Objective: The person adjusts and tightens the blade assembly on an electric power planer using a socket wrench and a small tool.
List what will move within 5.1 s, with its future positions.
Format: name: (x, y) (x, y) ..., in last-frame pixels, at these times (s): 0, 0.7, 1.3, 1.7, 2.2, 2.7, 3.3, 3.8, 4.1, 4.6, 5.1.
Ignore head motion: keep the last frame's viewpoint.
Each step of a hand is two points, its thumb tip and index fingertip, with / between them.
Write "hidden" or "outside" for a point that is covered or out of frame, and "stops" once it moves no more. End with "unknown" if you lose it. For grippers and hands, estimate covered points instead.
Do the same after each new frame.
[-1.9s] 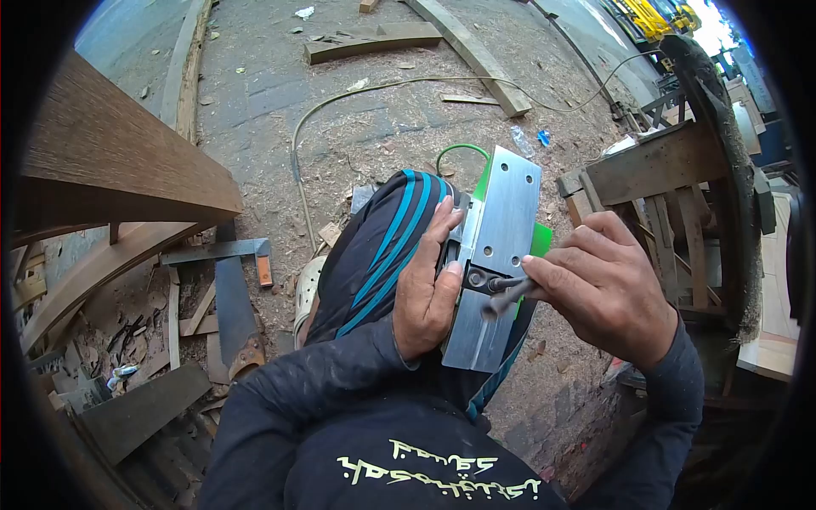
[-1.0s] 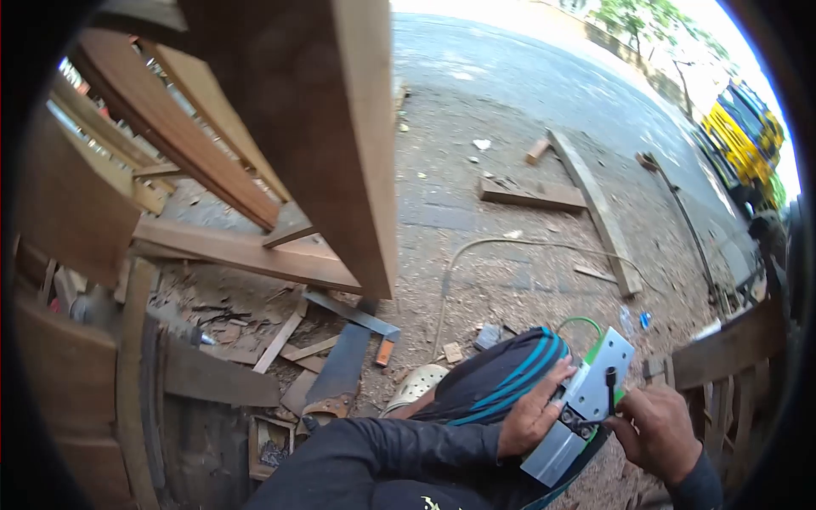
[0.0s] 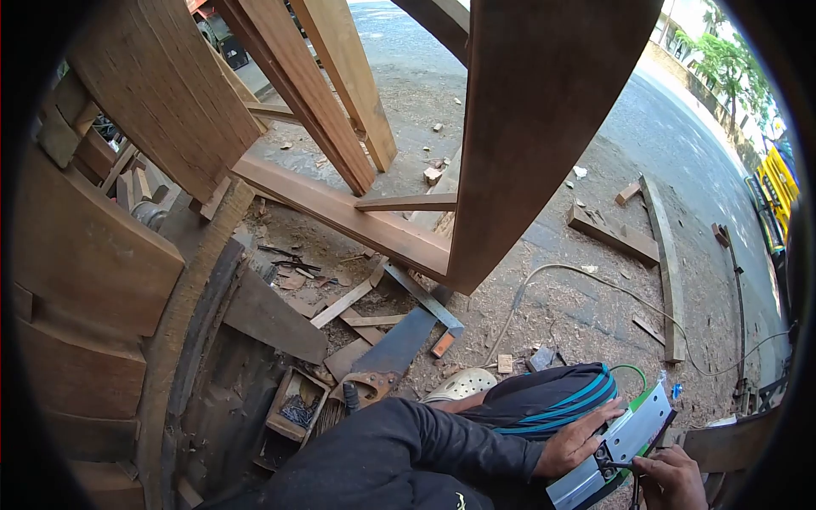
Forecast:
T-handle socket wrench: (631, 472) (641, 460) (639, 449) (628, 472) (640, 462) (622, 470) (631, 458) (637, 449) (638, 453) (645, 472) (641, 462)
right hand: (647, 476)/(638, 464) (633, 482)/(636, 465) (641, 481)/(638, 463) (634, 475)/(644, 467) (637, 476)/(637, 467) (630, 476)/(640, 466) (632, 470)/(643, 475) (630, 468)/(636, 480) (633, 471)/(642, 473) (643, 484)/(652, 476) (642, 470)/(649, 460)

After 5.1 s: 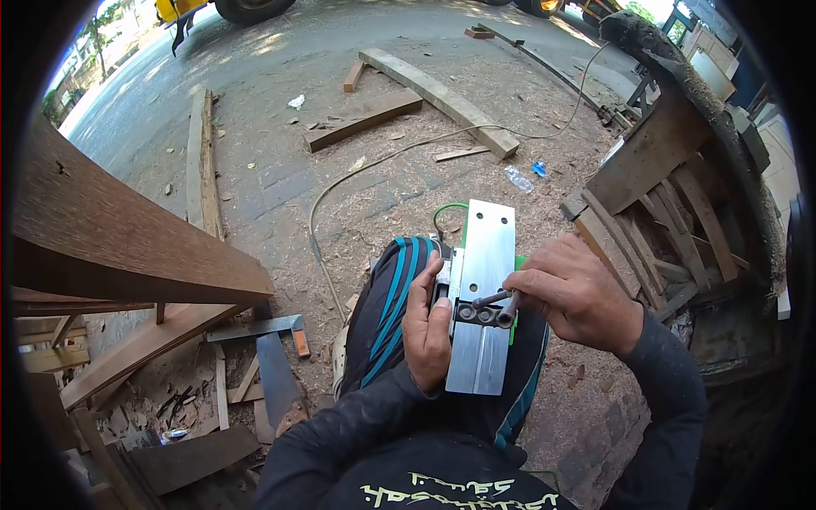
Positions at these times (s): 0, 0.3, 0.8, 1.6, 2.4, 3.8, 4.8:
T-handle socket wrench: (507, 298) (488, 316) (479, 299) (462, 293) (477, 325) (464, 317) (542, 310)
right hand: (521, 302)/(514, 289) (508, 304)/(493, 295) (489, 305)/(467, 296) (483, 312)/(495, 301) (503, 308)/(485, 301) (488, 310)/(474, 294) (552, 314)/(548, 296)

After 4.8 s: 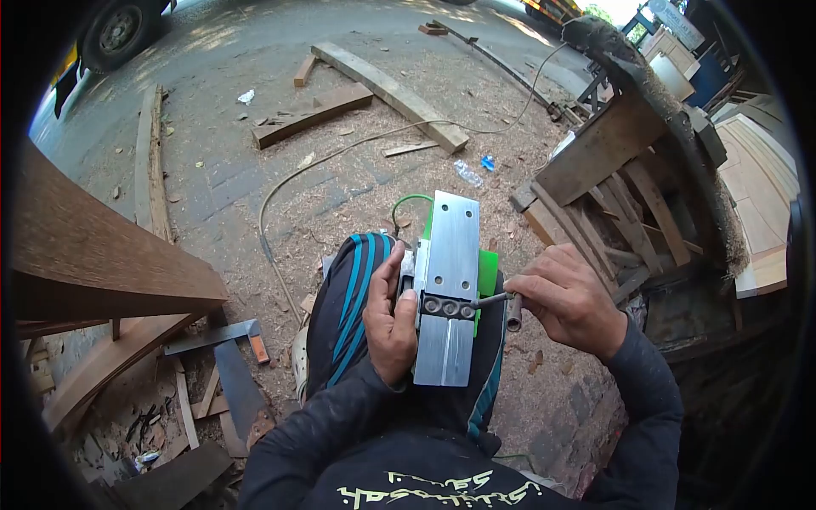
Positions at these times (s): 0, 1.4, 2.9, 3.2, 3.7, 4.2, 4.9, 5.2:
T-handle socket wrench: (510, 300) (482, 301) (486, 309) (494, 305) (482, 310) (474, 307) (484, 296) (468, 294)
right hand: (519, 303)/(516, 286) (495, 301)/(497, 286) (496, 303)/(492, 286) (499, 305)/(489, 290) (486, 300)/(471, 288) (472, 306)/(478, 286) (487, 298)/(473, 282) (469, 296)/(459, 280)

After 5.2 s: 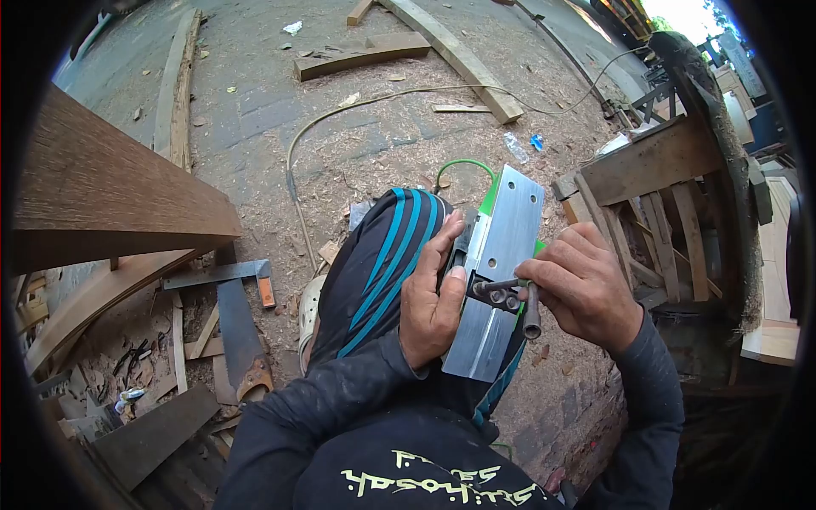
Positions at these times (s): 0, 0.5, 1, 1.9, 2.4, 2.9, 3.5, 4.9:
green electric planer: (495, 268) (493, 267) (493, 271) (507, 279) (507, 280) (526, 282) (530, 284) (508, 284)
T-handle socket wrench: (528, 288) (528, 303) (510, 324) (556, 310) (537, 321) (523, 322) (521, 317) (521, 334)
left hand: (455, 272)/(455, 222) (454, 272)/(458, 224) (451, 272)/(458, 225) (462, 285)/(460, 227) (467, 286)/(466, 230) (548, 344)/(534, 290) (543, 339)/(517, 245) (492, 310)/(484, 237)
right hand: (526, 290)/(524, 272) (526, 282)/(509, 262) (500, 308)/(515, 292) (555, 311)/(556, 294) (540, 325)/(554, 307) (537, 327)/(555, 307) (530, 320)/(554, 322) (535, 305)/(543, 297)

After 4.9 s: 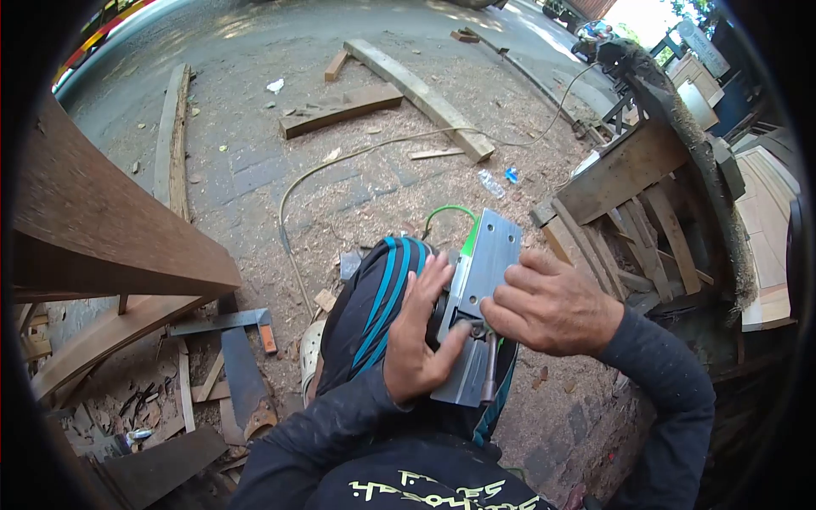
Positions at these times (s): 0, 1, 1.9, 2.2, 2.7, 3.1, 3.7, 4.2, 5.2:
green electric planer: (474, 303) (490, 301) (481, 304) (478, 305) (480, 305) (479, 304) (494, 294) (491, 298) (498, 304)
T-handle socket wrench: (491, 344) (489, 340) (565, 329) (566, 328) (551, 325) (524, 333) (521, 339) (516, 341) (508, 334)
left hand: (464, 328)/(448, 266) (491, 364)/(448, 263) (438, 306)/(441, 259) (437, 306)/(442, 261) (435, 303)/(443, 261) (436, 302)/(442, 261) (520, 380)/(517, 297) (523, 357)/(496, 285) (518, 349)/(491, 277)
right hand: (501, 318)/(506, 309) (499, 318)/(501, 310) (568, 336)/(570, 319) (568, 334)/(569, 318) (554, 326)/(555, 312) (532, 334)/(528, 320) (525, 332)/(540, 326) (521, 338)/(541, 336) (512, 338)/(538, 333)

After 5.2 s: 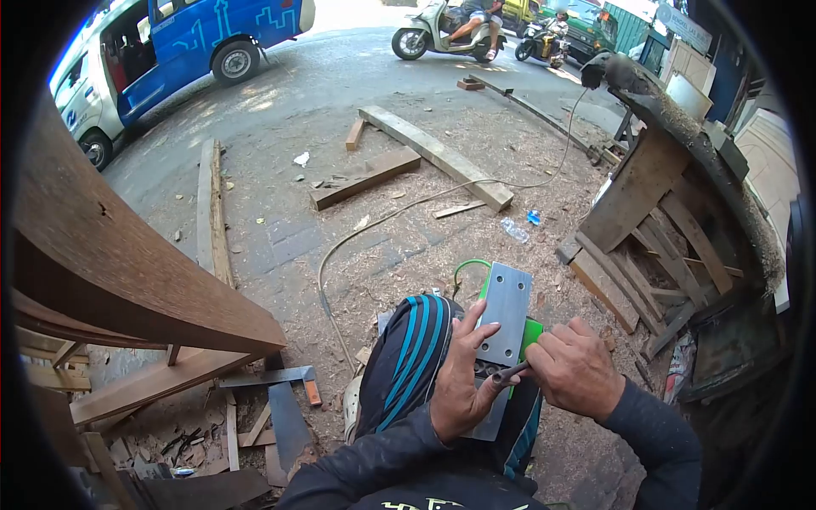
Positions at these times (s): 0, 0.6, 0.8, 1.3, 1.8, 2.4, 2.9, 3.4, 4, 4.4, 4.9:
green electric planer: (500, 344) (503, 346) (497, 353) (489, 345) (488, 347) (490, 350) (477, 350) (576, 350) (517, 331) (497, 312) (491, 311)
T-handle socket wrench: (516, 370) (516, 365) (524, 366) (577, 353) (543, 411) (533, 422) (525, 429) hidden hidden hidden hidden
left hand: (521, 382)/(493, 321) (515, 370)/(484, 307) (511, 383)/(490, 321) (450, 361)/(445, 317) (454, 341)/(445, 320) (449, 357)/(445, 321) (450, 358)/(436, 319) (569, 380)/(568, 344) (483, 352)/(485, 317) (465, 336)/(469, 311) (459, 333)/(464, 311)
right hand: (521, 373)/(544, 365) (525, 366)/(542, 366) (529, 370)/(549, 364) (569, 366)/(570, 355) (538, 410)/(538, 402) (534, 426)/(536, 418) (519, 436)/(524, 428) (553, 395)/(556, 389) (472, 292)/(469, 291) (451, 302)/(452, 307) (444, 312)/(444, 313)

